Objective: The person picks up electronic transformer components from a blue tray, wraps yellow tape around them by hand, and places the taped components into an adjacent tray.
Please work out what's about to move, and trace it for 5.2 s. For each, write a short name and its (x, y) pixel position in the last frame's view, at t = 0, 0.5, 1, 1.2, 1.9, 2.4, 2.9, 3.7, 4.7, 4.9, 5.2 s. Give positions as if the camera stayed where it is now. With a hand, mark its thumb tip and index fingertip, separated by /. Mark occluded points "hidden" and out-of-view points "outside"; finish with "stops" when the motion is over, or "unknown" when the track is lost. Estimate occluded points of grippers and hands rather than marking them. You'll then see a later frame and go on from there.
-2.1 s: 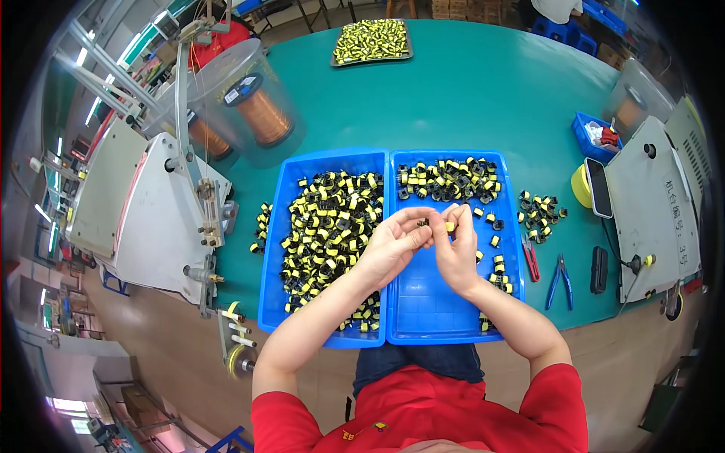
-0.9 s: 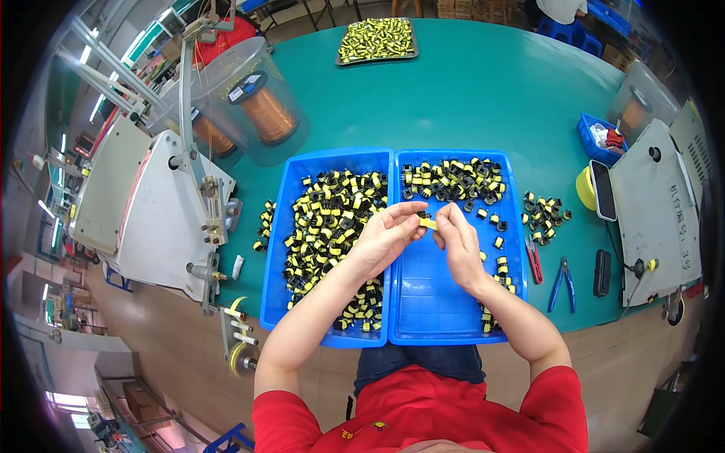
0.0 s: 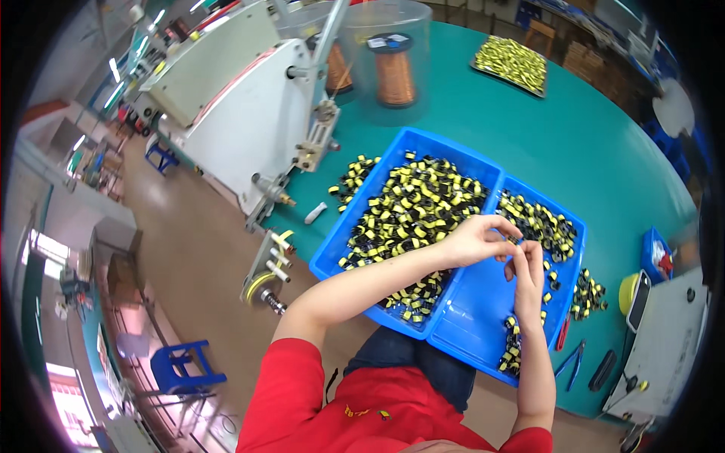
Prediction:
handful of yellow-taped black bobbins: (512, 345) (512, 345) (512, 345) (512, 345) (512, 345) (512, 345) (512, 345) (522, 343) (503, 325) (505, 316) (512, 314)
left hand: (514, 250)/(518, 236) (444, 238)/(456, 221) (309, 231)/(307, 228) (306, 232)/(309, 220) (296, 216)/(283, 207) (305, 215)/(283, 203) (326, 228)/(316, 239) (482, 345)/(492, 330) (488, 303)/(498, 286) (489, 318)/(504, 294) (501, 310)/(514, 297)
right hand: (518, 248)/(516, 252) (524, 246)/(527, 252) (516, 251)/(521, 257) (513, 252)/(519, 256) (507, 250)/(513, 255) (504, 250)/(510, 255) (504, 315)/(512, 290) (523, 374)/(506, 360) (509, 350)/(497, 342) (515, 342)/(504, 325) (502, 359)/(492, 352)

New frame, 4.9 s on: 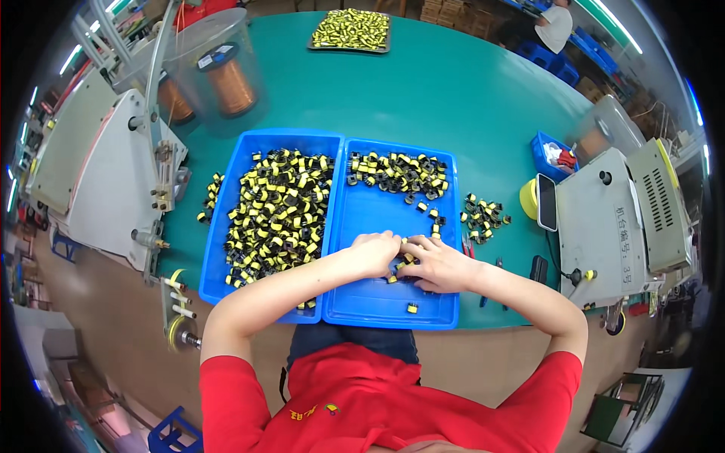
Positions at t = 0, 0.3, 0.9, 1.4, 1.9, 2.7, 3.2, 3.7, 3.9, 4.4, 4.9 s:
black bobbin with yellow tape: hidden hidden (398, 212) (364, 197) (360, 195) (308, 164) hidden hidden hidden hidden hidden
handful of yellow-taped black bobbins: (406, 266) (411, 261) (406, 260) (399, 263) (394, 253) (379, 219) (367, 226) (389, 217) (385, 218) (386, 220) (376, 230)
left hand: (387, 274)/(392, 247) (395, 262)/(403, 246) (391, 220)/(390, 206) (349, 195)/(371, 182) (366, 205)/(361, 182) (312, 167)/(310, 158) (362, 217)/(363, 198) (348, 199)/(357, 182) (362, 211)/(366, 202) (347, 188)/(362, 190) (349, 188)/(351, 205)
right hand: (422, 286)/(402, 275) (418, 306)/(403, 304) (405, 272)/(393, 256) (378, 278)/(380, 250) (373, 262)/(380, 242) (375, 217)/(382, 212) (377, 192)/(358, 208) (402, 190)/(372, 197) (400, 193)/(370, 198) (406, 193)/(380, 203) (385, 196)/(370, 223)

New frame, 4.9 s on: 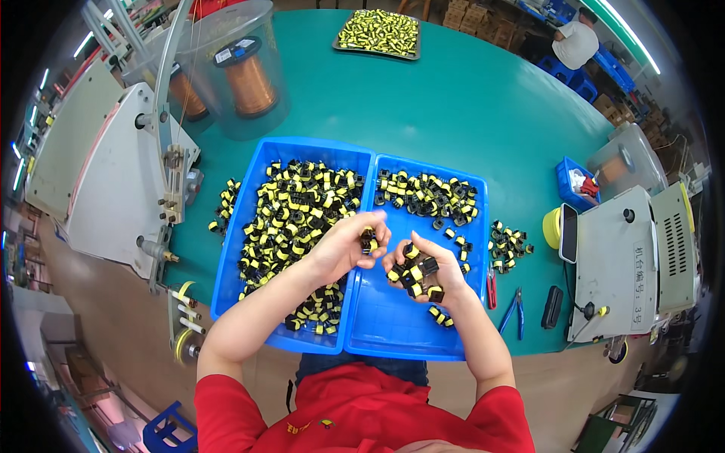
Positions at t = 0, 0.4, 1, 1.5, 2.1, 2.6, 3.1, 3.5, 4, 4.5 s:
handful of yellow-taped black bobbins: (415, 272) (414, 276) (427, 261) (433, 253) (426, 247) (416, 253) (419, 256) (413, 260) (420, 250) (412, 253)
left hand: (383, 216)/(383, 234) (401, 239)/(400, 240) (394, 229)/(396, 238) (403, 251)/(406, 239) (389, 226)/(399, 231) (403, 263)/(393, 241) (381, 214)/(395, 224) (404, 250)/(395, 235) (378, 213)/(373, 210) (346, 197)/(334, 180)
right hand: (419, 226)/(401, 254) (417, 229)/(391, 247) (446, 220)/(418, 231) (442, 224)/(424, 228) (437, 222)/(414, 222) (425, 224)/(409, 221) (431, 219)/(405, 252) (424, 222)/(402, 260) (426, 226)/(409, 231) (413, 229)/(392, 230)

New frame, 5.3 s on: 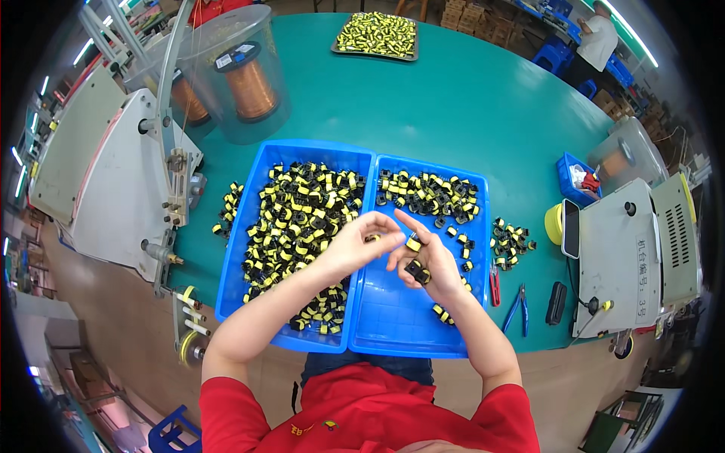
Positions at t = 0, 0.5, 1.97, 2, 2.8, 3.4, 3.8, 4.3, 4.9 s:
handful of yellow-taped black bobbins: (417, 263) (423, 255) (401, 241) (394, 252) hidden hidden hidden hidden hidden
handful of yellow-taped black bobbins: hidden (463, 245) (463, 245) (463, 245) hidden hidden (444, 234) (422, 230) (413, 263)
left hand: (397, 237)/(399, 230) (388, 224)/(402, 217) (406, 247)/(406, 244) (403, 244)/(408, 248) (341, 190)/(336, 182) (366, 209)/(360, 207) (367, 211)/(361, 209) (385, 227)/(379, 215) (396, 247)/(392, 219)
right hand: (423, 227)/(396, 217) (424, 226)/(406, 230) (420, 230)/(399, 208) (420, 231)/(399, 208) (435, 237)/(453, 216) (427, 232)/(449, 216) (426, 236)/(442, 222) (411, 232)/(425, 230) (399, 236)/(398, 241)

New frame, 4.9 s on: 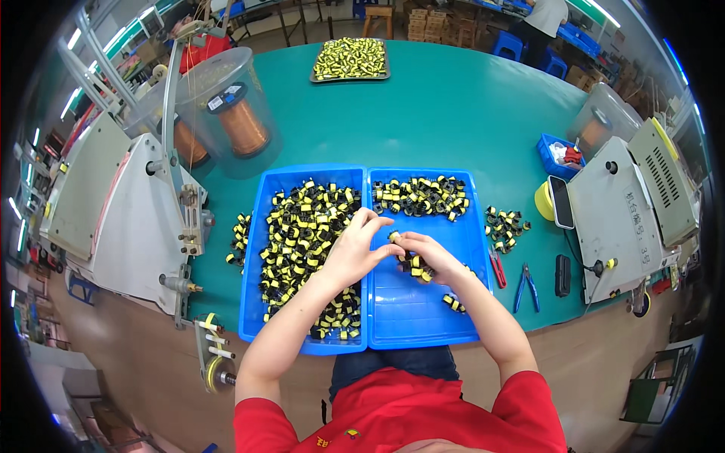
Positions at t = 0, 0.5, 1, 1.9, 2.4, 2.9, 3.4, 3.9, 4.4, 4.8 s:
left hand: (396, 247)/(388, 222) (383, 224)/(384, 211) (371, 218)/(384, 209) (364, 205)/(384, 214) (395, 236)/(385, 224) (392, 234)/(391, 222) (368, 218)/(385, 221) (405, 247)/(394, 231) (381, 227)/(393, 219) (321, 206)/(319, 194)
right hand: (397, 239)/(398, 245) (414, 227)/(395, 229) (411, 226)/(391, 229) (415, 232)/(397, 236) (410, 221)/(386, 220) (417, 223)/(392, 216) (413, 220)/(391, 227) (411, 227)/(385, 218) (415, 229)/(401, 232) (409, 235)/(393, 241)

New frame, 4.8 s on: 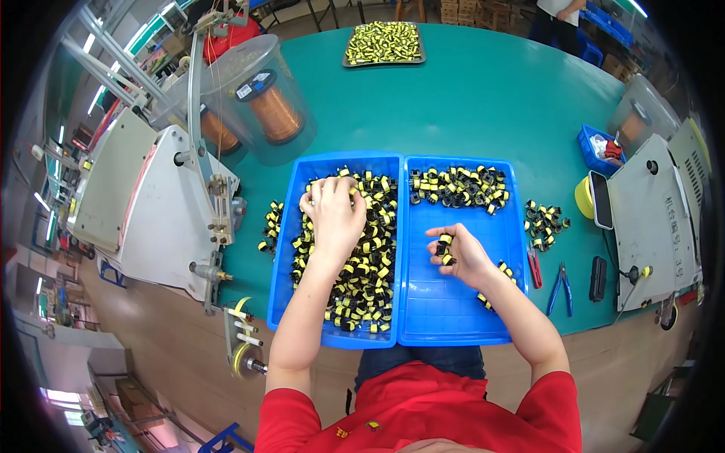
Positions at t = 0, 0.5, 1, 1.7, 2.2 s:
left hand: (356, 194)/(354, 183) (435, 242)/(432, 223) (418, 216)/(417, 200) (413, 213)/(430, 207) (434, 238)/(431, 220)
right hand: (448, 227)/(430, 233) (440, 225)/(423, 214) (443, 225)/(429, 230) (453, 214)/(428, 206) (450, 228)/(433, 208)

